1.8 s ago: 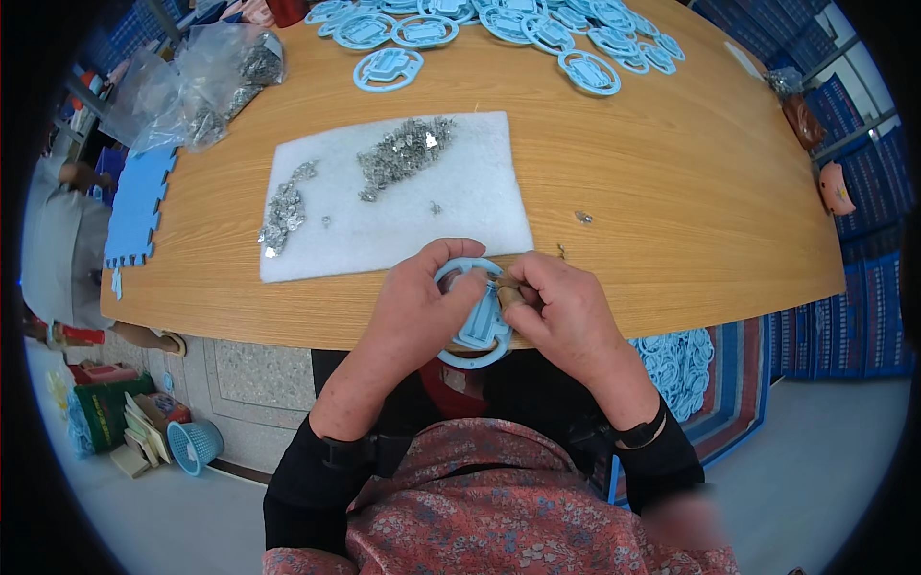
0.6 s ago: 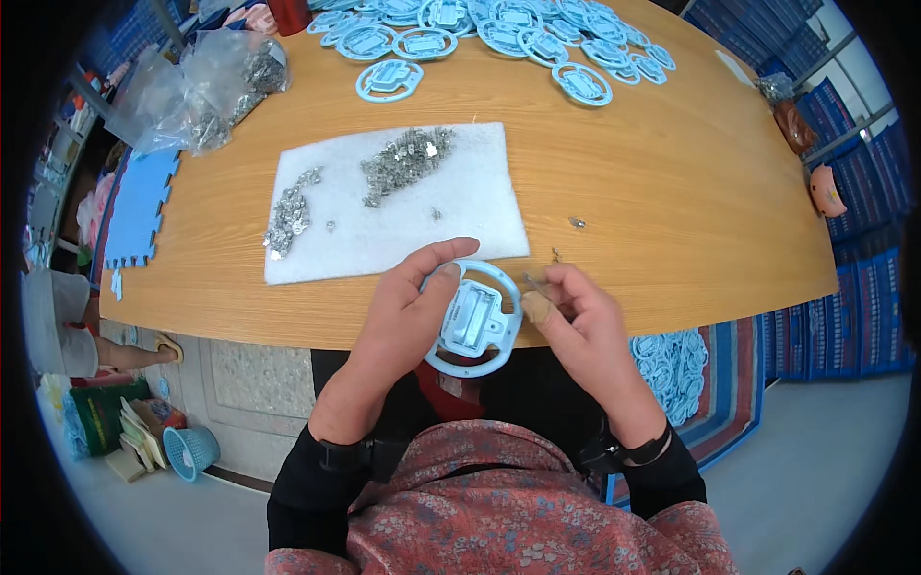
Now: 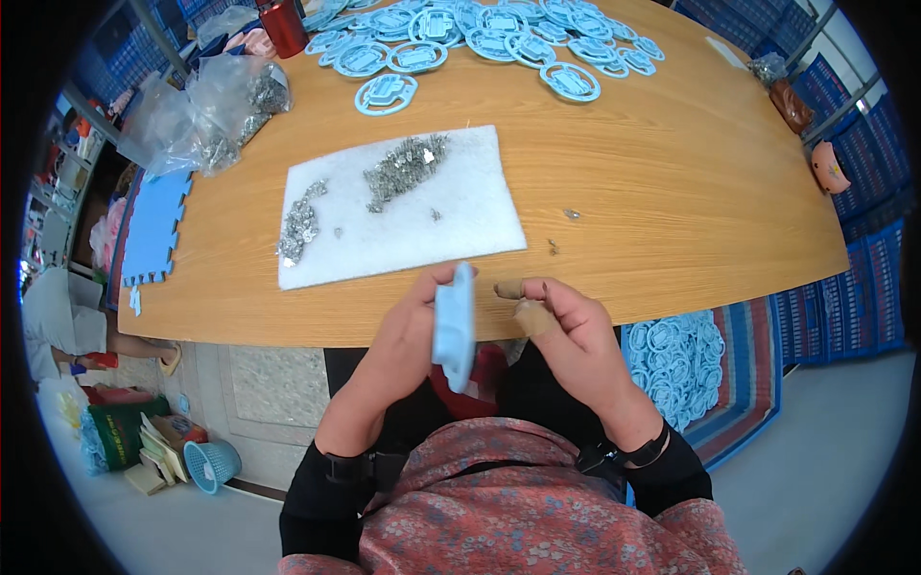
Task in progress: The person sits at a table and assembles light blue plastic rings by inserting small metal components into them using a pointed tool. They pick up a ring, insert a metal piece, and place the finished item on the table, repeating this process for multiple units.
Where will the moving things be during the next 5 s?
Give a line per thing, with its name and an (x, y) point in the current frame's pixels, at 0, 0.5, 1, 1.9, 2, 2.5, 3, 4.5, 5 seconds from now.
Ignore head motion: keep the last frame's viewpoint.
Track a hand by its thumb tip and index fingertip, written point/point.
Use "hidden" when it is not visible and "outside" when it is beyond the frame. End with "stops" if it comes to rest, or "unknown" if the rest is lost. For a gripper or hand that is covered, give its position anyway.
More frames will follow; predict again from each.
light blue plastic ring: (455, 326) (430, 319) (421, 318) (430, 312) (415, 302) (421, 314) (438, 315) (435, 276) (451, 200)
small thin screwdriver: (545, 292) (508, 313) (469, 335) (492, 245) (476, 209) (461, 262) (501, 249) (476, 240) (499, 260)
small metal spring contact: (435, 214) (435, 214) (435, 214) (435, 214) (435, 214) (422, 269) (443, 276) hidden hidden
left hand: (450, 296)/(465, 276) (448, 295)/(463, 277) (440, 301)/(466, 272) (418, 289)/(415, 267) (406, 281)/(403, 262) (410, 274)/(423, 282) (430, 280)/(438, 284) (422, 240)/(426, 233) (446, 223)/(451, 177)
right hand: (516, 314)/(505, 296) (467, 348)/(443, 313) (486, 351)/(454, 299) (473, 259)/(477, 259) (453, 224)/(461, 218) (451, 272)/(444, 254) (463, 280)/(456, 272) (462, 265)/(464, 250) (481, 227)/(459, 244)

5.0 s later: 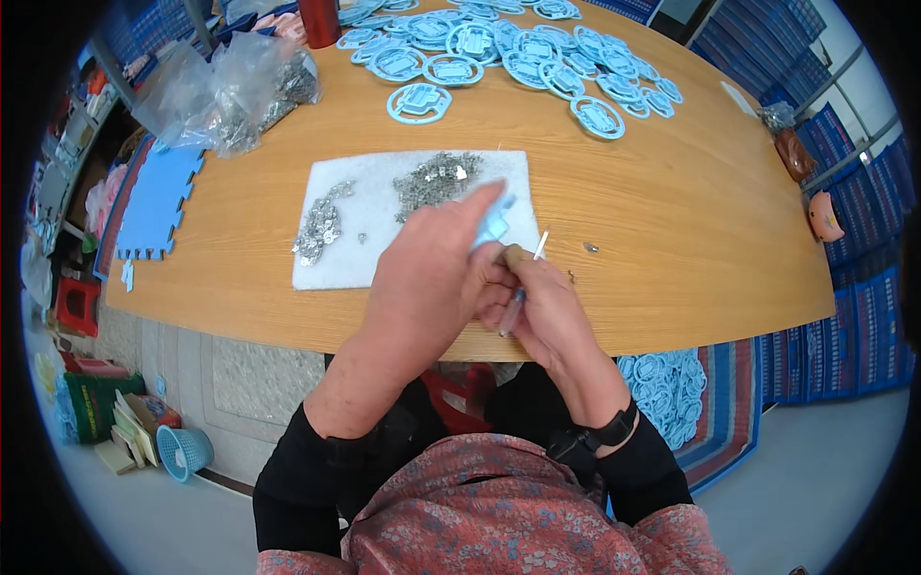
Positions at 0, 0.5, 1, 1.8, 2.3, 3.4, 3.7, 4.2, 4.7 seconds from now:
light blue plastic ring: (492, 223) (428, 269) (441, 304) (476, 323) (477, 332) (480, 349) (484, 349) (480, 307) (465, 312)
small thin screwdriver: (522, 285) (530, 263) (519, 274) (563, 242) (563, 264) (562, 253) (564, 257) (592, 275) (534, 295)
small metal spring contact: hidden (484, 248) hidden hidden (502, 261) (508, 279) (519, 284) (508, 288) (498, 293)
left hand: (484, 245)/(496, 201) (430, 222)/(427, 226) (465, 252)/(450, 248) (493, 261)/(499, 273) (490, 277)/(497, 283) (498, 292)/(501, 303) (505, 300)/(503, 304) (480, 305)/(475, 264) (460, 306)/(455, 267)
right hand: (509, 251)/(485, 265) (515, 234)/(489, 229) (498, 256)/(479, 225) (510, 255)/(509, 248) (514, 257)/(511, 250) (525, 272)/(532, 270) (534, 272)/(538, 273) (570, 287)/(574, 283) (512, 302)/(513, 286)

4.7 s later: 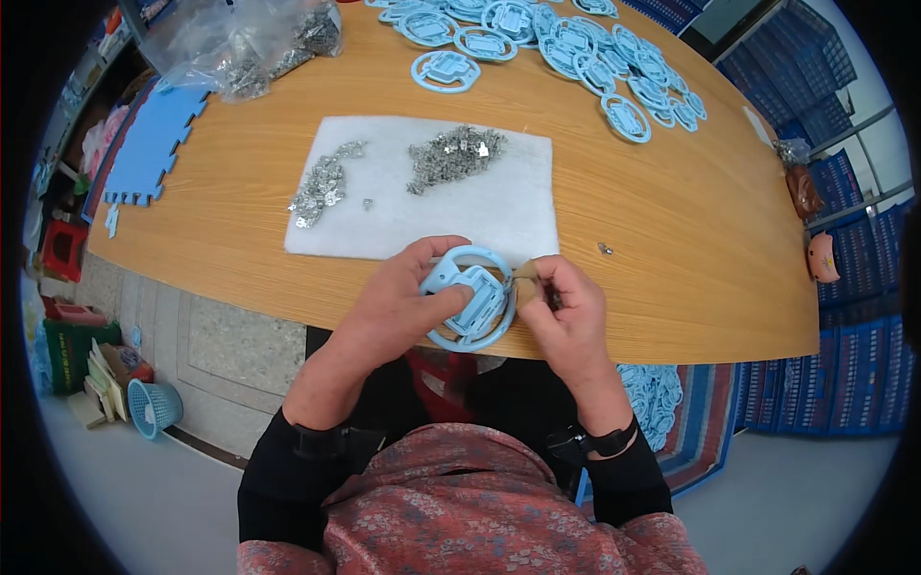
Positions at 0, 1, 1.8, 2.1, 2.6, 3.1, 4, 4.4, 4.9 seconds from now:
light blue plastic ring: (469, 299) (468, 301) (467, 303) (475, 328) (487, 359) (440, 336) (413, 308) (412, 305) (422, 303)
small thin screwdriver: (545, 290) hidden (556, 297) (562, 307) (554, 314) (532, 305) (419, 178) (377, 193) (453, 264)
left hand: (465, 293)/(463, 249) (467, 287)/(463, 254) (459, 288)/(461, 253) (462, 316)/(469, 266) (471, 345)/(501, 291) (448, 304)/(483, 309) (402, 279)/(409, 252) (381, 269)/(410, 250) (393, 260)/(407, 248)
right hand: (521, 295)/(524, 278) (513, 315)/(506, 286) (524, 293)/(529, 263) (519, 301)/(497, 299) (512, 317)/(495, 328) (484, 324)/(492, 300) (420, 194)/(411, 182) (387, 200)/(389, 195) (439, 280)/(432, 261)

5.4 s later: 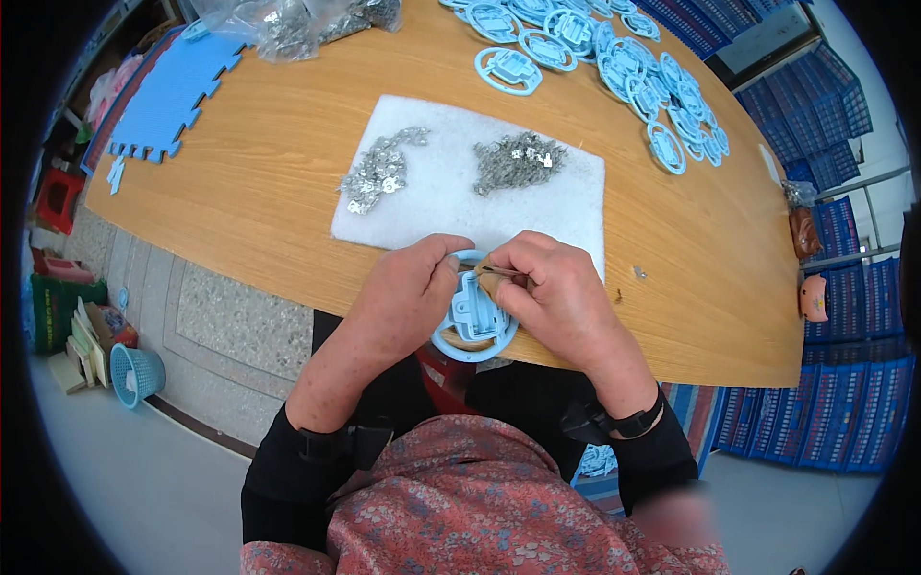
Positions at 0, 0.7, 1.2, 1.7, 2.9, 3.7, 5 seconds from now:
light blue plastic ring: (473, 306) (473, 307) (475, 306) (475, 308) (469, 304) (486, 348) (548, 396)
small thin screwdriver: (507, 273) (515, 273) (521, 273) hidden (527, 280) (573, 329) (604, 366)
left hand: (449, 261)/(459, 246) (452, 260)/(461, 248) (451, 259)/(462, 249) (454, 260)/(460, 251) (448, 256)/(462, 247) (491, 323)/(524, 318) (584, 403)/(597, 392)
right hand: (498, 282)/(498, 270) (503, 308)/(494, 275) (525, 305)/(524, 274) (523, 309)/(504, 286) (546, 307)/(532, 269) (549, 343)/(539, 336) (578, 394)/(569, 398)

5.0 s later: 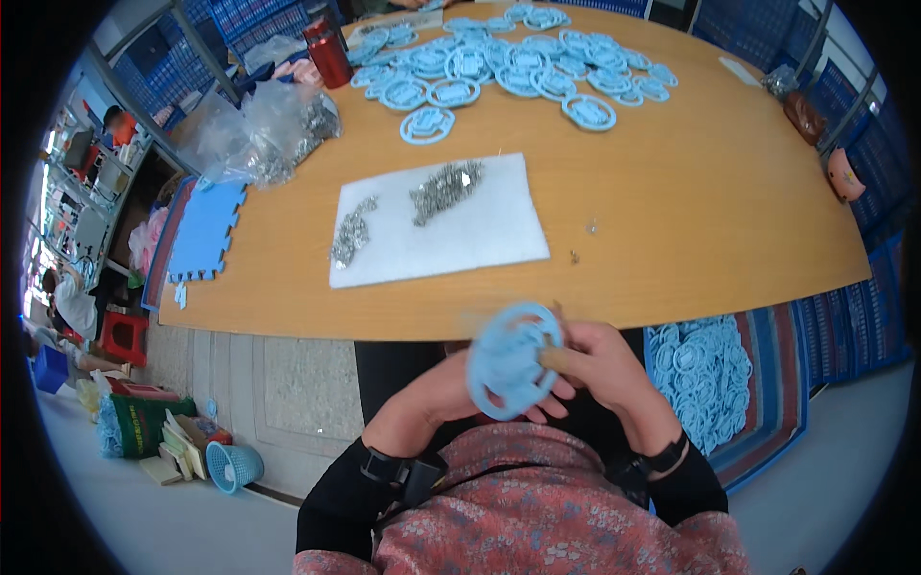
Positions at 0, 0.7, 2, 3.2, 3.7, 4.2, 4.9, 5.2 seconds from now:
light blue plastic ring: (514, 359) (739, 349) hidden hidden hidden hidden hidden hidden
light blue plastic ring: (427, 125) (425, 127) (537, 315) (518, 357) (511, 325) stops
small thin screwdriver: (561, 319) hidden (594, 291) (572, 274) (565, 265) (571, 275) (540, 293) (550, 285)
small metal spring contact: (591, 227) (591, 227) (591, 227) (542, 286) (533, 285) (538, 290) (520, 290) hidden
left hand: (531, 352)/(563, 345) (414, 126)/(397, 127) (537, 289)/(537, 273) (532, 285)/(546, 310) (518, 289)/(520, 292) (497, 285)/(509, 281) (505, 283)/(507, 274) (500, 287)/(502, 280)
right hand: (540, 350)/(541, 359) (751, 368)/(738, 368) (573, 301)/(561, 309) (556, 284)/(552, 268) (541, 291)/(552, 289) (545, 300)/(550, 292) (535, 303)/(534, 287) (551, 306)/(543, 278)

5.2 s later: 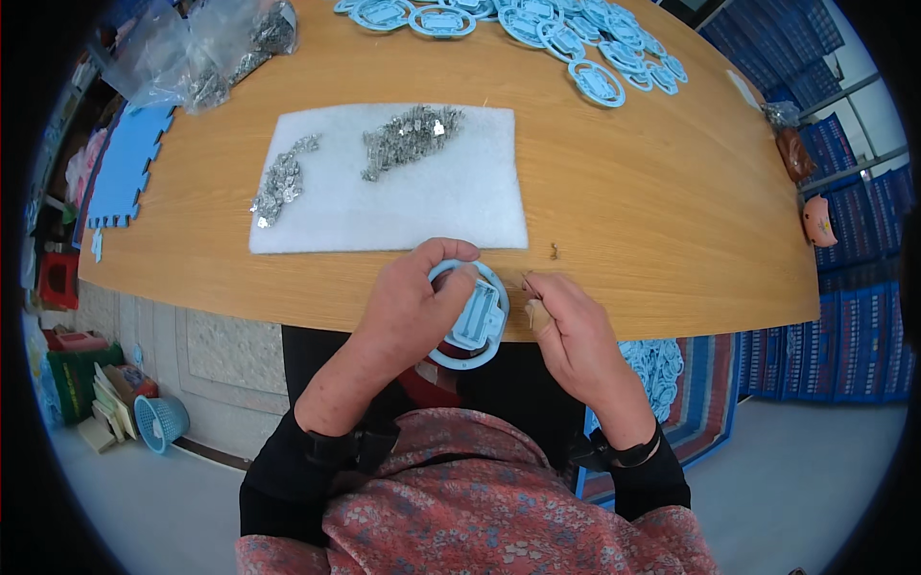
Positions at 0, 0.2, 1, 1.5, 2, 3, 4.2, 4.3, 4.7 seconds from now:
light blue plastic ring: (466, 313) (464, 313) (476, 310) (480, 308) (469, 344) (407, 305) (477, 343) (474, 321) (430, 278)
small thin screwdriver: (531, 289) (501, 314) hidden hidden (545, 307) (477, 305) (544, 326) (552, 295) (562, 235)
left hand: (465, 275)/(466, 264) (463, 269)/(467, 260) (466, 254)/(476, 248) (469, 249)/(479, 242) (449, 296)/(473, 274) (417, 277)/(465, 269) (478, 332)/(496, 299) (470, 289)/(482, 278) (415, 230)/(426, 222)
right hand: (527, 313)/(524, 279) (512, 329)/(504, 292) (538, 301)/(518, 283) (529, 301)/(514, 276) (529, 320)/(513, 338) (481, 326)/(465, 297) (520, 339)/(513, 340) (539, 310)/(524, 306) (558, 246)/(566, 242)

